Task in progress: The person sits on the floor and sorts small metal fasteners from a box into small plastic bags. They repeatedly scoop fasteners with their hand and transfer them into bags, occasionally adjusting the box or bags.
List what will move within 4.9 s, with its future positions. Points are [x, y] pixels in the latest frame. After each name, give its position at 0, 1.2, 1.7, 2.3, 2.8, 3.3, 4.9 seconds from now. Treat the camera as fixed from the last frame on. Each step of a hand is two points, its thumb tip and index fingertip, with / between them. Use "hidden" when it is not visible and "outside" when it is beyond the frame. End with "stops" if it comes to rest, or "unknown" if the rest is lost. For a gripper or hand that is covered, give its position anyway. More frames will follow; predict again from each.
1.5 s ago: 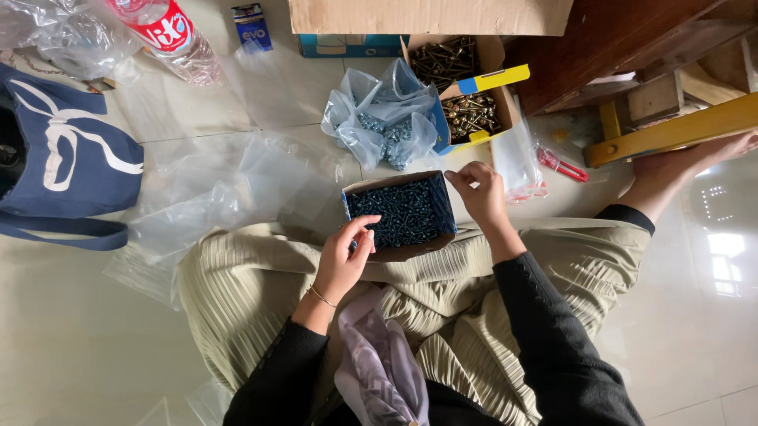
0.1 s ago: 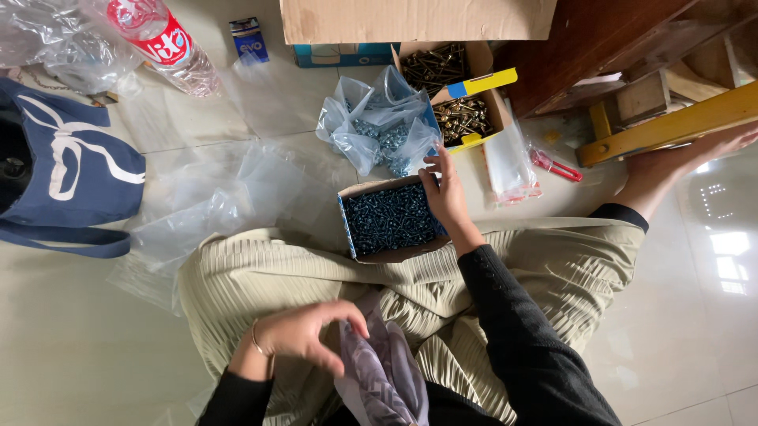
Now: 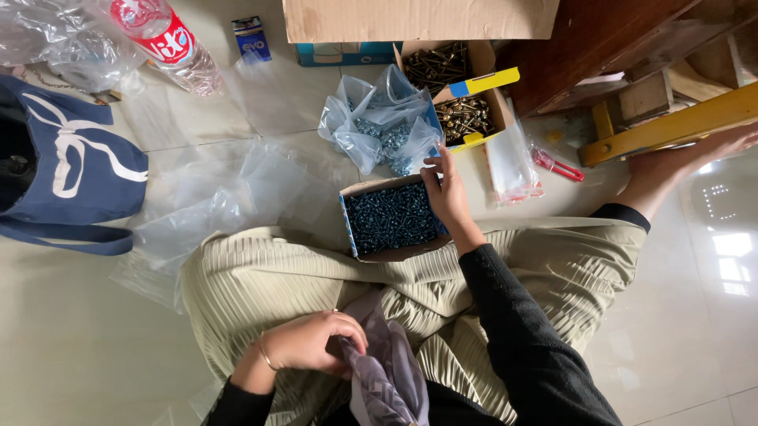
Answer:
open cardboard box of blue screws: [396, 218] [403, 219] [397, 222] [396, 220] [396, 211] [391, 214] [397, 237]
left hand: [350, 372]/[361, 358] outside outside outside/[501, 383] [421, 264]/[449, 250] [456, 277]/[439, 276] outside
right hand: [424, 172]/[438, 146] [421, 171]/[432, 152] [422, 169]/[435, 151] [422, 167]/[436, 152] [424, 167]/[434, 153] [423, 168]/[433, 154] [437, 233]/[437, 230]

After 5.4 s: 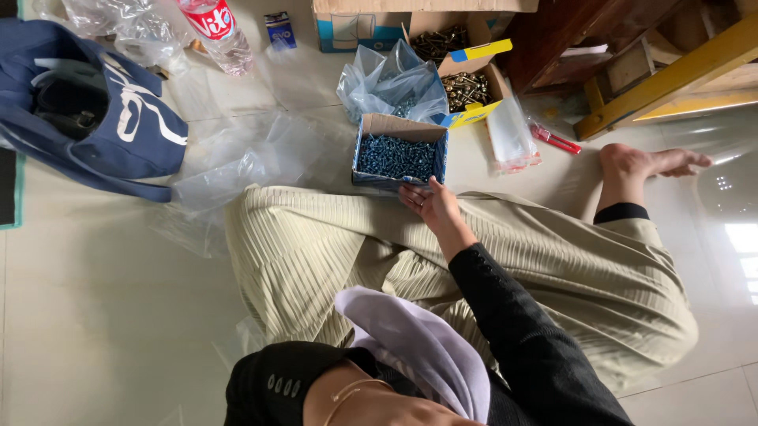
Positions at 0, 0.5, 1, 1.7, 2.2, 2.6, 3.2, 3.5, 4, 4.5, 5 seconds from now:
open cardboard box of blue screws: [399, 155] [397, 178] [397, 178] [397, 178] [399, 152] [396, 165] [388, 158] [397, 162] stops
small clear plastic bag: hidden hidden hidden hidden hidden hidden hidden [279, 130] [279, 130] [279, 130] [297, 133]
right hand: [433, 178]/[418, 180] [591, 223]/[631, 217] [754, 235]/outside [422, 231]/[439, 231] [415, 205]/[415, 207] [335, 279]/[341, 282] [393, 190]/[388, 181] [398, 181]/[394, 175] [398, 176]/[392, 170] [385, 176]/[378, 169] [405, 175]/[399, 167]

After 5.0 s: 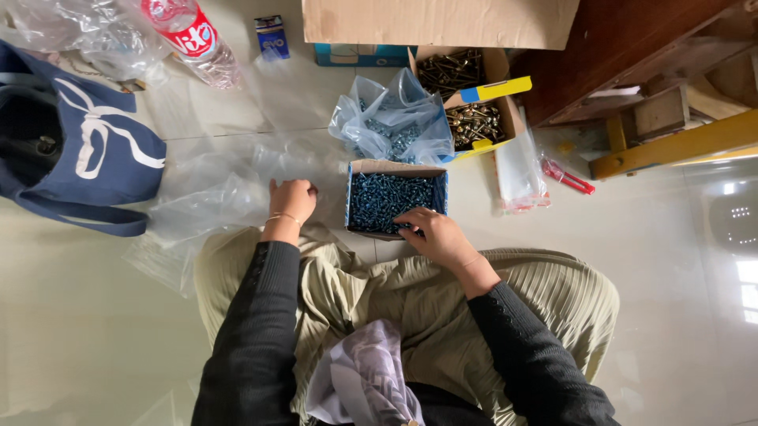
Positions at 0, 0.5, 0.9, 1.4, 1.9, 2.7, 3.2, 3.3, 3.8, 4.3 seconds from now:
small clear plastic bag: [288, 167] [290, 165] [374, 186] [389, 193] [385, 195] [382, 193] [385, 197] [384, 198] [384, 195] [384, 190]
left hand: [313, 190]/[313, 194] [309, 191]/[314, 194] [375, 209]/[380, 207] [378, 215]/[380, 220] [379, 220]/[390, 212] [369, 210]/[382, 194] [372, 212]/[388, 202] [370, 212]/[386, 201] [368, 210]/[382, 197] [361, 206]/[376, 189]
right hand: [402, 231]/[396, 221] [404, 230]/[399, 220] [406, 226]/[404, 216] [407, 224]/[416, 231] [412, 230]/[409, 212] [397, 228]/[403, 191] [393, 205]/[402, 204] [396, 204]/[404, 203] [426, 192]/[422, 182] [442, 178]/[422, 170]

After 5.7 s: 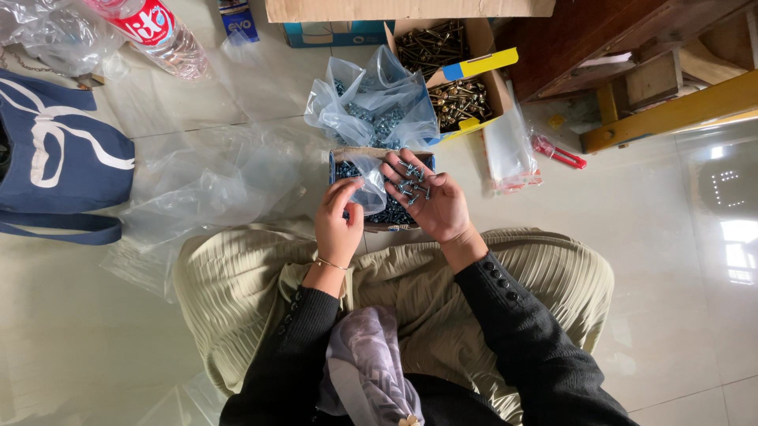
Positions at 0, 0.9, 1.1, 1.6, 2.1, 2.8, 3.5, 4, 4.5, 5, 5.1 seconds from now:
small clear plastic bag: [367, 185] [366, 185] [366, 186] [376, 193] [384, 198] [388, 202] [359, 197] stops
handful of blue screws: [412, 183] [410, 182] [410, 182] [414, 188] [401, 200] [407, 194] hidden hidden hidden hidden hidden
left hand: [346, 204]/[361, 183] [345, 201]/[359, 181] [345, 201]/[360, 181] [367, 213]/[375, 198] [389, 223]/[394, 221] [391, 222]/[393, 188] [352, 218]/[345, 182] [352, 211]/[351, 182] stops
right hand: [431, 181]/[402, 151] [421, 194]/[401, 154] [420, 194]/[399, 155] [417, 182]/[405, 168] [405, 183]/[390, 179] [411, 187]/[400, 181] [402, 214]/[382, 194] [393, 205]/[389, 192] [404, 187]/[401, 175] [423, 172]/[401, 163] [424, 172]/[401, 162]

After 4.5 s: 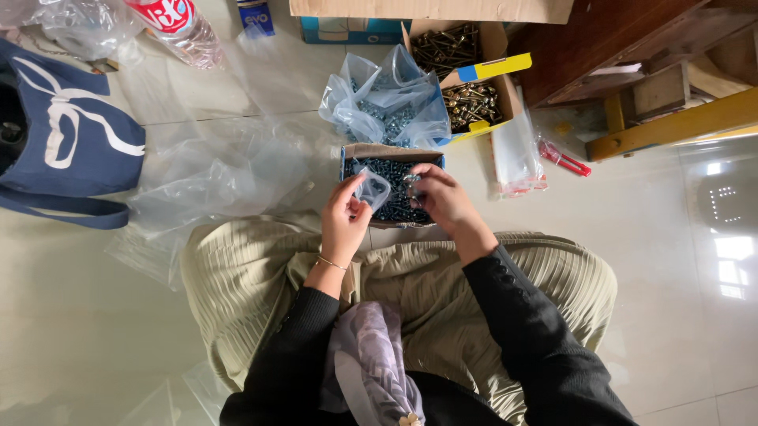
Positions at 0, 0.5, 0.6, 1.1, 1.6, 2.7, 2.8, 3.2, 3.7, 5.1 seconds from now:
right hand: [413, 183]/[410, 171] [433, 168]/[412, 158] [435, 168]/[412, 157] [433, 167]/[409, 158] [433, 166]/[417, 170] [403, 181]/[395, 170] [397, 199]/[387, 182] [393, 201]/[391, 186] [388, 192]/[387, 186] [434, 183]/[405, 156]

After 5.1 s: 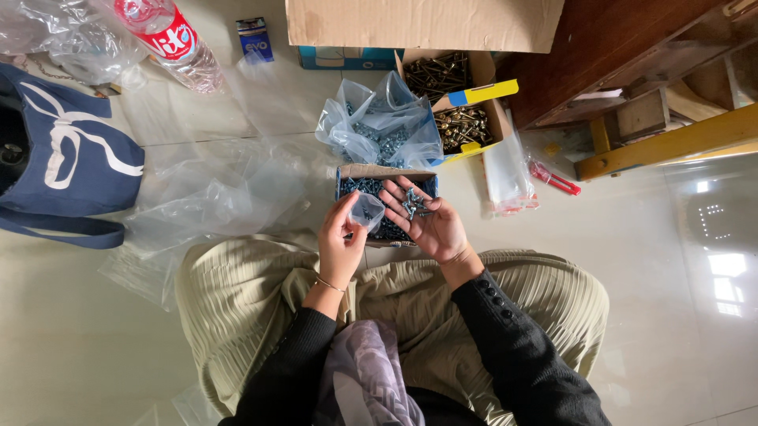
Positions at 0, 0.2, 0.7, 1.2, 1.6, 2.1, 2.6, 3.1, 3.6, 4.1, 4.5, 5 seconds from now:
handful of blue screws: [413, 204] [412, 204] [413, 204] [412, 207] [411, 207] [366, 222] hidden hidden hidden hidden hidden hidden
right hand: [427, 204]/[399, 178] [429, 205]/[399, 178] [426, 206]/[397, 181] [422, 210]/[399, 182] [427, 198]/[400, 185] [365, 206]/[356, 215] [403, 232]/[391, 212] [401, 219]/[394, 220] [396, 219]/[390, 209] [420, 194]/[398, 180] [426, 192]/[399, 177] [391, 209]/[367, 209]

